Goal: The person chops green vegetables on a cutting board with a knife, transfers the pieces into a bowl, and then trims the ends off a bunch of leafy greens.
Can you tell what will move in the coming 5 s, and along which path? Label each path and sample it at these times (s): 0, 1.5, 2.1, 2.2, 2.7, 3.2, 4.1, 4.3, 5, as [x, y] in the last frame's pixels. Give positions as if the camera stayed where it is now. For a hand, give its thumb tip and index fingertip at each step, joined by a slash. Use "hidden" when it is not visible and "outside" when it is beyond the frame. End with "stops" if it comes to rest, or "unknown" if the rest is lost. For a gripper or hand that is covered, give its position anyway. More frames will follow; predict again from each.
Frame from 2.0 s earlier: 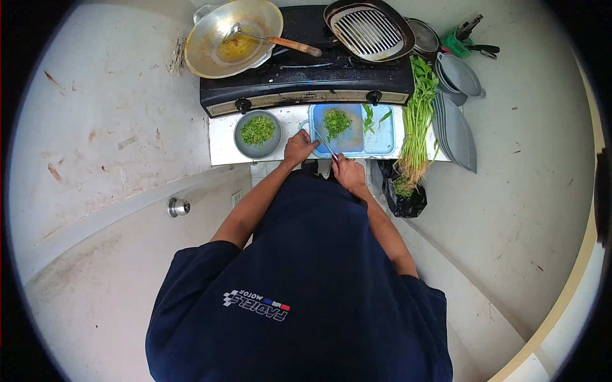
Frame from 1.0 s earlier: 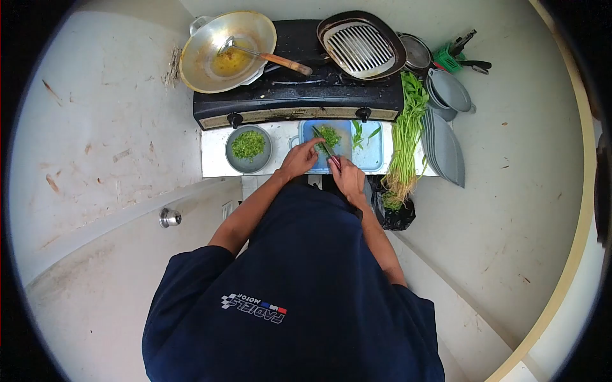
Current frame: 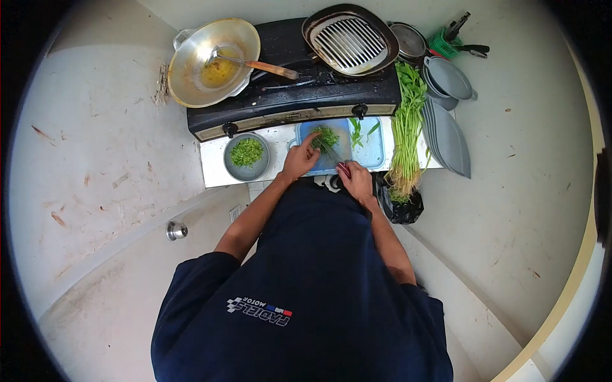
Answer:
red-handled knife: [335, 158] [398, 174] [397, 174] [398, 174] [400, 176] [416, 158] [374, 156] [369, 159] [374, 163]
small green leafy sprig: [373, 128] [373, 128] [373, 128] [373, 128] [374, 127] [387, 139] [355, 176] [351, 180] [351, 181]
left hand: [319, 152]/[318, 134] [361, 136]/[365, 133] [380, 138]/[381, 138] [377, 138]/[378, 139] [371, 137]/[375, 136] [396, 131]/[397, 129] [361, 177]/[361, 173] [355, 180]/[356, 177] [344, 167]/[346, 159]
right hand: [339, 169]/[346, 169] [396, 177]/[394, 180] [395, 177]/[394, 179] [396, 177]/[395, 177] [399, 181]/[397, 182] [413, 170]/[405, 170] [362, 176]/[363, 176] [358, 178]/[359, 178] [361, 182]/[362, 179]

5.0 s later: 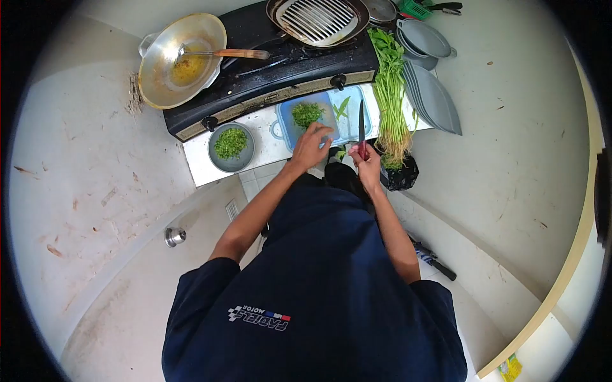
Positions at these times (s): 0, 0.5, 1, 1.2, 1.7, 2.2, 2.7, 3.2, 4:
red-handled knife: [361, 131] [379, 117] [386, 113] [384, 108] [369, 112] [362, 110] [342, 104] [320, 110] [314, 113]
small green leafy sprig: [341, 154] [361, 142] [374, 137] [376, 134] [366, 139] [360, 138] [342, 137] [314, 141] [301, 137]
small green leafy sprig: [343, 105] [343, 105] [336, 100] [345, 108] [356, 134] hidden hidden hidden hidden
left hand: [331, 140]/[332, 131] [341, 128]/[340, 122] [337, 113]/[339, 107] [347, 114]/[348, 109] [366, 132]/[365, 129] [362, 132]/[361, 130] [342, 128]/[343, 127] [320, 135]/[319, 134] [308, 139]/[309, 138]
right hand: [351, 152]/[352, 149] [371, 137]/[371, 135] [382, 131]/[381, 129] [382, 128]/[381, 127] [372, 130]/[371, 125] [364, 128]/[362, 124] [346, 127]/[346, 125] [324, 131]/[324, 129] [316, 136]/[315, 133]

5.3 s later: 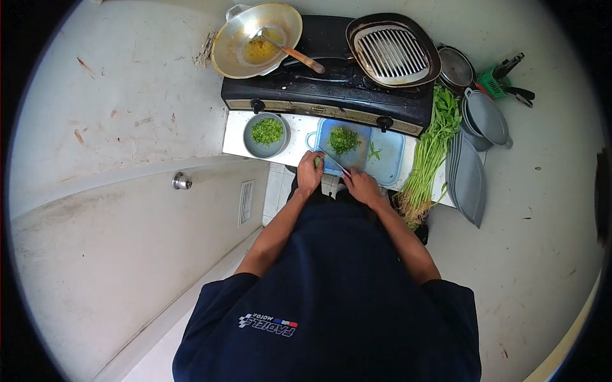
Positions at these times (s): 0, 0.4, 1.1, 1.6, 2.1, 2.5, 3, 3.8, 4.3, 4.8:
right hand: [344, 176]/[352, 175] [344, 180]/[353, 178] [343, 180]/[352, 182] [338, 179]/[347, 181] [340, 179]/[348, 181] [335, 179]/[343, 179] stops

